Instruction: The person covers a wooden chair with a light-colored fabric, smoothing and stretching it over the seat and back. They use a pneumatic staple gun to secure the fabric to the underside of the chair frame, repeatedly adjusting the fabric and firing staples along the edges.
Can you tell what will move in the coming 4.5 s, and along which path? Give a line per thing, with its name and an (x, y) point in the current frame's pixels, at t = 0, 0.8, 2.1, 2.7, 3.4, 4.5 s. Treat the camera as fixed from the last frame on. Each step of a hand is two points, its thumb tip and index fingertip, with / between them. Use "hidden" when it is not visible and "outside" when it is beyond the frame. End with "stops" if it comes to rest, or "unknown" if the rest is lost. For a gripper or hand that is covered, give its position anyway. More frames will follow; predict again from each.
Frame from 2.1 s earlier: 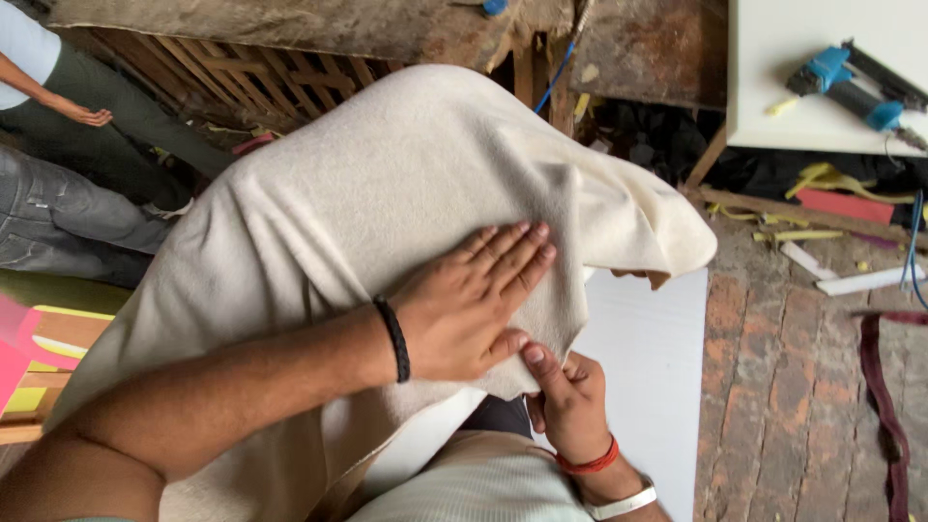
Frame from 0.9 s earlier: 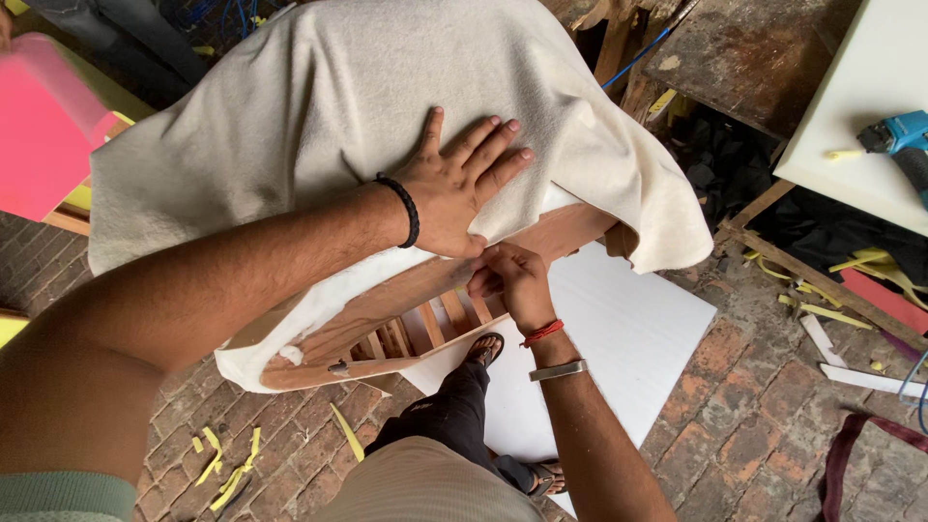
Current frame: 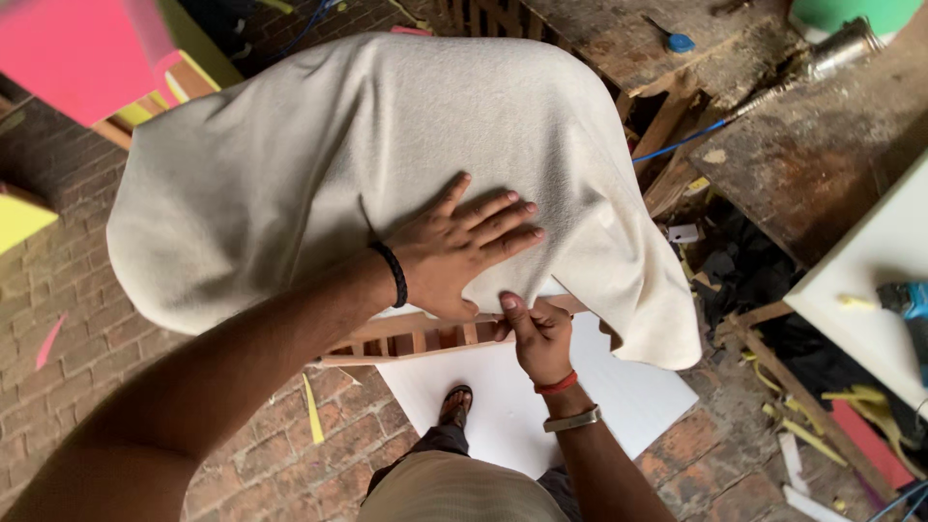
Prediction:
left hand: (468, 321)/(535, 230) (492, 291)/(498, 188) (500, 293)/(486, 187) (502, 295)/(491, 183) (508, 286)/(485, 190) (497, 268)/(490, 188)
right hand: (508, 301)/(495, 309) (627, 294)/(620, 323) (587, 273)/(582, 260) (579, 311)/(574, 314) (516, 291)/(520, 293) (534, 286)/(542, 291)

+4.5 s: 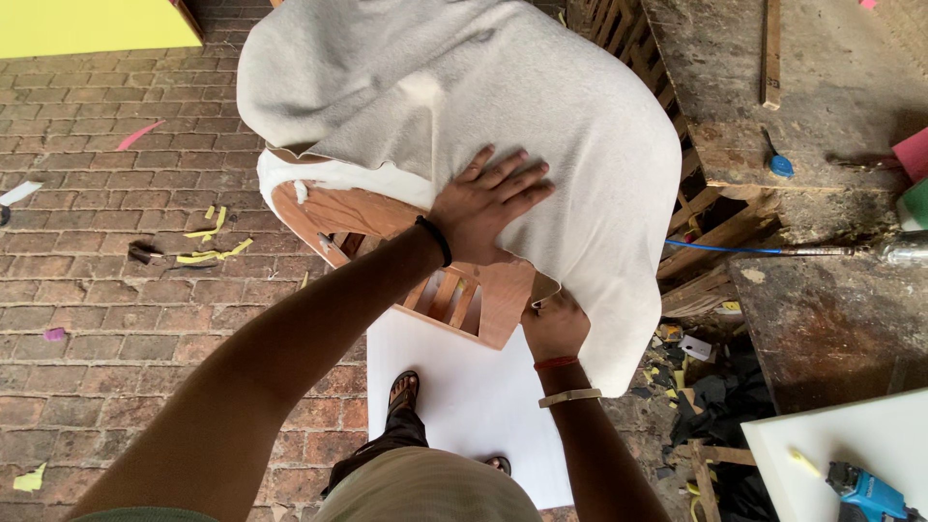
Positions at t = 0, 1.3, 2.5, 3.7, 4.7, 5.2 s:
cream upholstery fabric: (486, 130) (481, 108) (386, 69) (399, 143) (345, 297) (476, 289)
padded wooden chair frame: (420, 268) (420, 268) (434, 248) (359, 265) (346, 307) (473, 294)
left hand: (513, 257)/(545, 188) (432, 207)/(456, 121) (238, 155)/(230, 158) (379, 74)/(389, 44) (270, 194)/(284, 174) (338, 324)/(353, 274)
right hand: (536, 298)/(540, 305) (541, 290)/(551, 305) (354, 203)/(377, 223) (406, 149)/(474, 126) (416, 419)/(486, 440) (647, 420)/(637, 405)

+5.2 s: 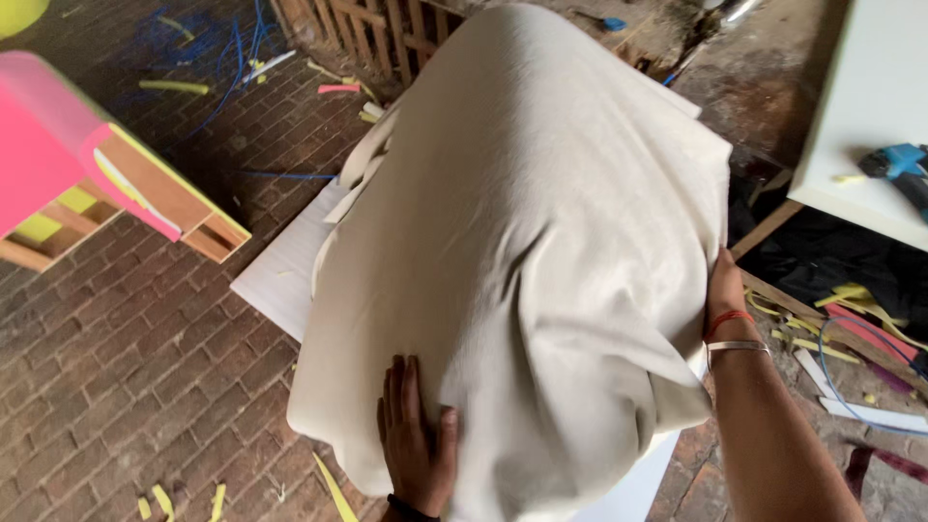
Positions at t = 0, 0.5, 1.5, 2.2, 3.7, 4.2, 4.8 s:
cream upholstery fabric: (515, 268) (548, 301) (510, 370) (446, 347) (392, 396) (373, 369) (391, 385)
padded wooden chair frame: (515, 276) (548, 301) hidden hidden hidden hidden hidden
left hand: (454, 409)/(410, 357) (519, 400)/(496, 346) outside/(435, 512) (321, 428)/(324, 428) (359, 286)/(361, 281) (345, 230)/(354, 235) (346, 256)/(353, 247)
right hand: (720, 235)/(691, 240) (719, 376)/(698, 375) (547, 487)/(574, 472) (399, 419)/(428, 395) (287, 349)/(293, 351) (258, 418)/(289, 414) (262, 428)/(270, 428)

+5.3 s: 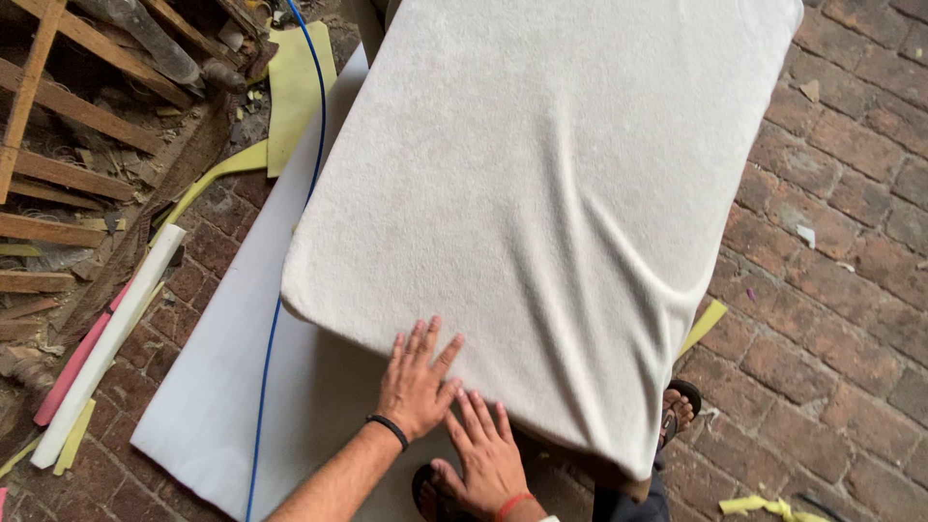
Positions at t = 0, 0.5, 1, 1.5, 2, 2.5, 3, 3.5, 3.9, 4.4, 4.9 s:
cream upholstery fabric: (544, 210) (557, 113) (559, 94) (548, 68) (524, 35) (517, 55) (551, 1) outside outside outside outside
left hand: (459, 378)/(460, 333) (555, 182)/(548, 136) (579, 101)/(562, 56) (622, 184)/(567, 155) (662, 123)/(580, 130) (726, 22)/(640, 45) (700, 20)/(641, 40) (663, 12)/(651, 63) outside outside outside
right hand: (440, 452)/(449, 400) (588, 150)/(614, 107) (616, 74)/(644, 30) (594, 85)/(619, 29) (583, 114)/(580, 34) outside outside outside outside outside outside

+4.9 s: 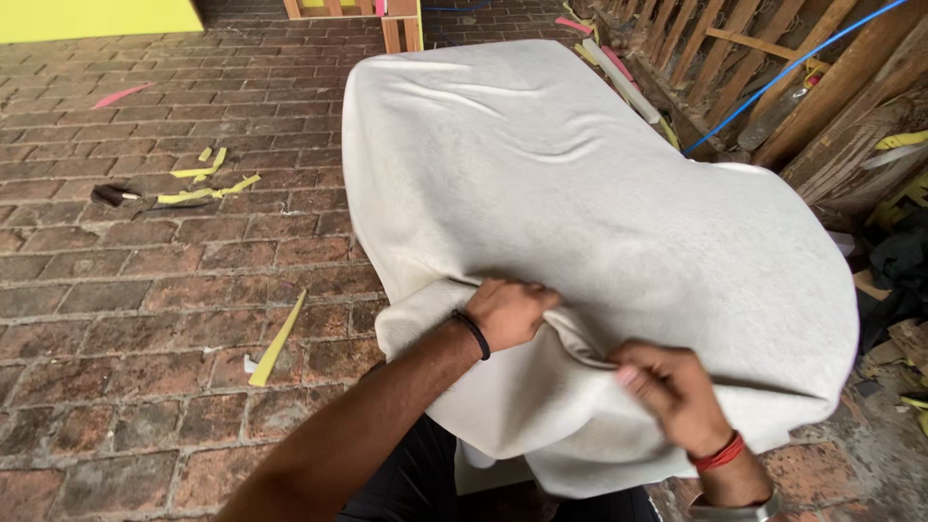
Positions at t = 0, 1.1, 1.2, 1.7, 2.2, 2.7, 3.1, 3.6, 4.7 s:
cream upholstery fabric: (594, 246) (580, 268) (580, 280) (575, 290) (564, 298) (574, 338) (601, 358) (605, 326) (565, 338)
left hand: (532, 315)/(553, 303) (521, 376)/(531, 377) (532, 370)/(547, 370) (547, 419)/(536, 407) (673, 381)/(684, 331) (694, 395)/(724, 357) (688, 379)/(720, 351) (677, 373)/(707, 345) (619, 495)/(658, 479)
right hand: (616, 368)/(605, 369) (688, 399)/(689, 368) (706, 377)/(706, 371) (696, 390)/(689, 392) (764, 484)/(742, 460) (689, 448)/(664, 446) (702, 484)/(677, 487) (782, 514)/(743, 467) (692, 482)/(677, 464)

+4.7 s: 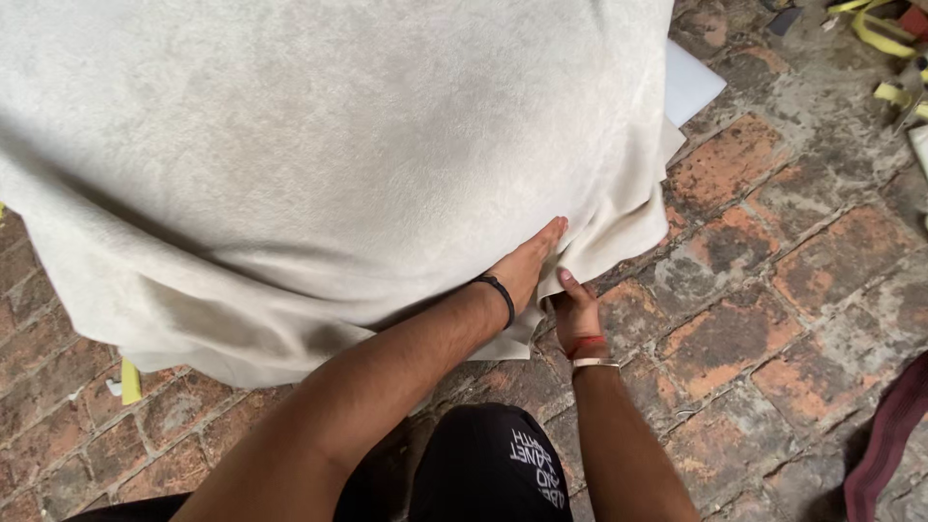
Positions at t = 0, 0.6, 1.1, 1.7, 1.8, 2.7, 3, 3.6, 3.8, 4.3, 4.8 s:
cream upholstery fabric: (334, 160) (353, 173) (361, 185) (370, 172) (381, 167) (394, 142) (388, 150) (306, 37) outside outside hidden
padded wooden chair frame: hidden hidden hidden hidden hidden (464, 155) (459, 157) (442, 99) (400, 10) outside outside
left hand: (493, 299)/(535, 258) (502, 324)/(510, 296) (490, 297)/(510, 272) (438, 319)/(452, 330) (397, 322)/(421, 326) (325, 298)/(363, 283) (300, 309)/(340, 291) (206, 274)/(271, 254) (4, 199)/(97, 180) outside unknown
right hand: (554, 244)/(550, 229) (541, 252)/(558, 258) (589, 215)/(546, 220) (560, 224)/(526, 219) (560, 218)/(524, 201) (556, 212)/(518, 204) (552, 207)/(516, 203) (544, 116)/(506, 131) outside outside unknown

